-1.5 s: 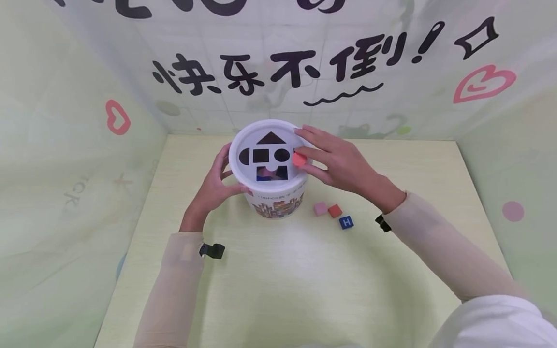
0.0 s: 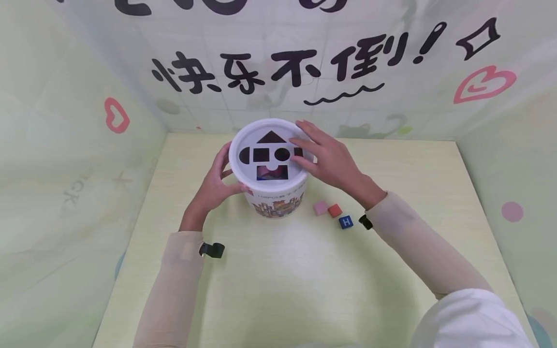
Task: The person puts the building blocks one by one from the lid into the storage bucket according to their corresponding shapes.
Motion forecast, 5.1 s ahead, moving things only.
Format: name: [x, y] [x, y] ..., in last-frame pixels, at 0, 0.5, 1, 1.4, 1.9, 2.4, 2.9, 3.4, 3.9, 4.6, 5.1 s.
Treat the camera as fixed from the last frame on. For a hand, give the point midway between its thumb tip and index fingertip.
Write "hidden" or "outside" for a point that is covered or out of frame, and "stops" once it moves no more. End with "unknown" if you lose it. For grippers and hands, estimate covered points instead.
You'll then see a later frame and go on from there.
right hand: [285, 151] [304, 152] [315, 161] [319, 172] [322, 180] [325, 186] [324, 197] [320, 205] [317, 209] [312, 208] [309, 209]

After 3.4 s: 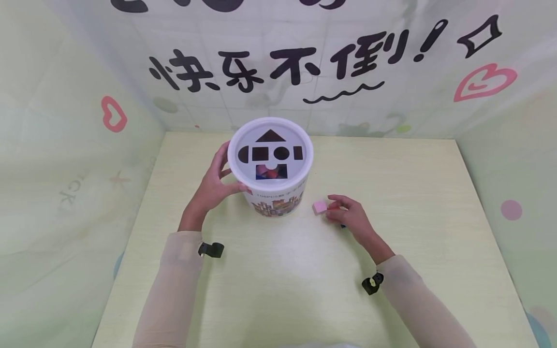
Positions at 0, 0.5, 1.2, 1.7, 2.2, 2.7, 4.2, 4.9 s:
pink cube block: [319, 207] [319, 207] [319, 206] [318, 207] [321, 204] [334, 195] [331, 153] [318, 147]
right hand: [319, 204] [316, 208] [311, 207] [308, 208] [311, 204] [325, 194] [323, 154] [309, 149]

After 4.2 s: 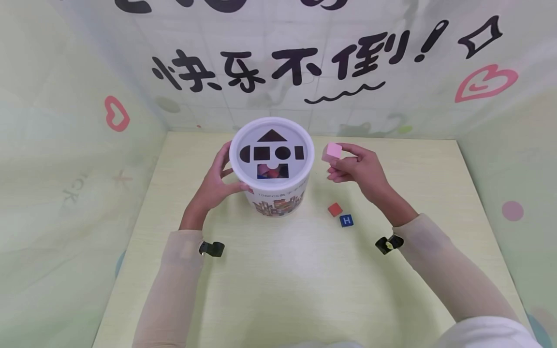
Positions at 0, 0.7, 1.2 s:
pink cube block: [332, 153] [319, 146] hidden
right hand: [324, 153] [310, 149] unknown

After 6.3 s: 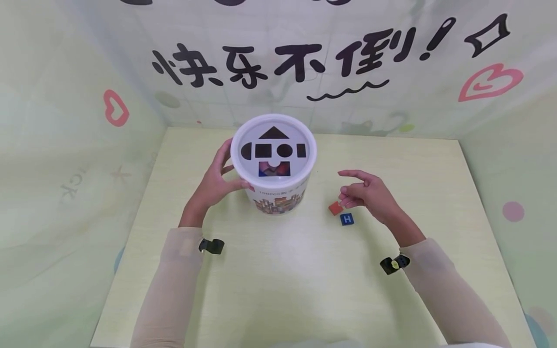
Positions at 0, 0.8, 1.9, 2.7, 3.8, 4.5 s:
blue cube block with letter H: [347, 218] [347, 218] [347, 219] [356, 199] [348, 154] [321, 141]
right hand: [333, 181] [341, 209] [339, 218] [346, 198] [337, 153] [310, 141]

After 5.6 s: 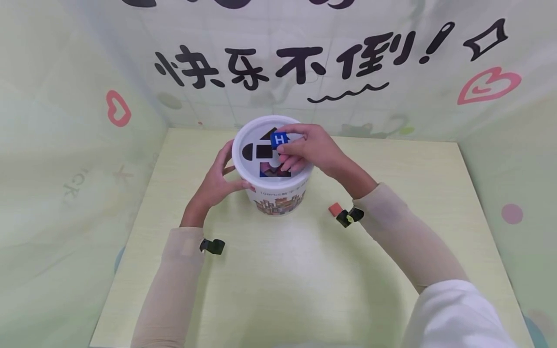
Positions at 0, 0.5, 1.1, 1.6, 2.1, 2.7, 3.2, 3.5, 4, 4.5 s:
blue cube block with letter H: [279, 140] [266, 142] [262, 151] hidden hidden hidden hidden hidden hidden hidden
right hand: [269, 141] [256, 144] [253, 146] [255, 143] [265, 140] [291, 141] [312, 147] [318, 154] [322, 174] [327, 193]

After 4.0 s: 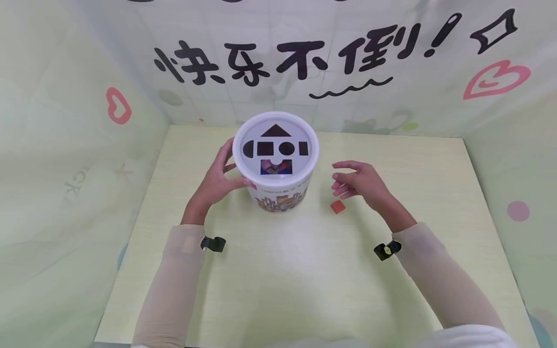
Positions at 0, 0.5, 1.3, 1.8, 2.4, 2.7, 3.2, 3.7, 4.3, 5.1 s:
red cube block: [338, 206] [338, 206] [338, 206] [338, 207] [336, 209] [337, 207] [343, 194] [351, 172] [350, 155] [325, 144]
right hand: [324, 171] [329, 191] [334, 202] [331, 204] [330, 208] [330, 208] [337, 195] [345, 173] [344, 155] [318, 145]

